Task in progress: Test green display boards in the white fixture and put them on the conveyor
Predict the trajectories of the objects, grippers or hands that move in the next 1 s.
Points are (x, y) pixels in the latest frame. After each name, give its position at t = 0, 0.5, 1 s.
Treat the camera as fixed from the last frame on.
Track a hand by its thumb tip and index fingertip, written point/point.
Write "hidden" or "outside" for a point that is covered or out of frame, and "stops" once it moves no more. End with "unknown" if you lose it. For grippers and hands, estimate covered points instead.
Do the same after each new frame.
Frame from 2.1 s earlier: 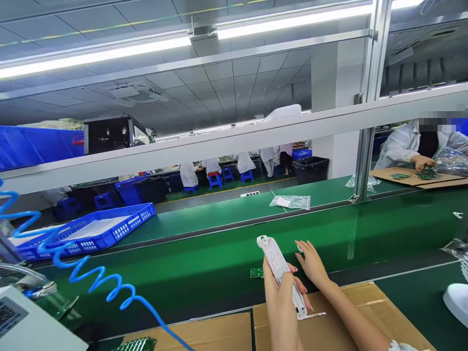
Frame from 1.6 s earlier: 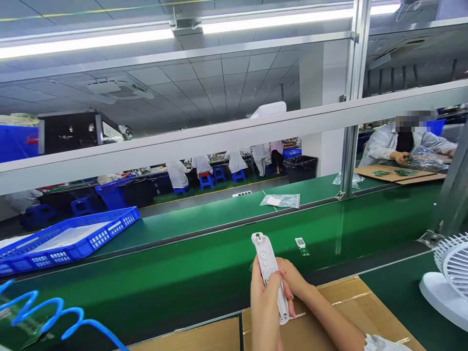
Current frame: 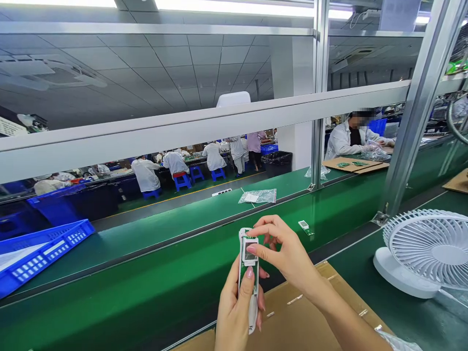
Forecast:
left hand: (253, 265)/(251, 252) (251, 268)/(251, 266) (253, 270)/(258, 268)
right hand: (249, 247)/(247, 238) (252, 269)/(240, 235) (253, 269)/(241, 235)

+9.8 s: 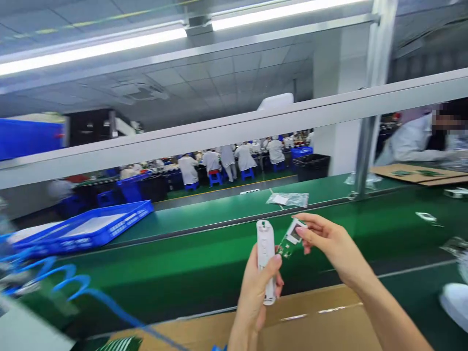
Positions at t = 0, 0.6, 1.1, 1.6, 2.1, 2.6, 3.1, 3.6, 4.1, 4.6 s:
white plastic test fixture: (266, 261) (282, 260) (284, 263) stops
green display board: (292, 238) (284, 243) stops
left hand: (280, 253)/(275, 246) (291, 248)/(290, 243) (291, 248)/(290, 248) (296, 249)/(291, 243) (298, 251)/(291, 249) (293, 254)/(288, 249) (293, 254)/(287, 248) (292, 253)/(285, 248) stops
right hand: (297, 230)/(292, 221) (287, 235)/(281, 222) (288, 247)/(281, 217) (293, 247)/(284, 216) (294, 249)/(284, 220) stops

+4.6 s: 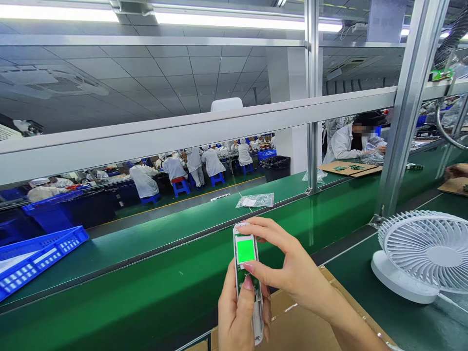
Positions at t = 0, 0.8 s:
white plastic test fixture: (248, 283) (237, 282)
right hand: (249, 265)/(238, 234) (240, 271)/(230, 256)

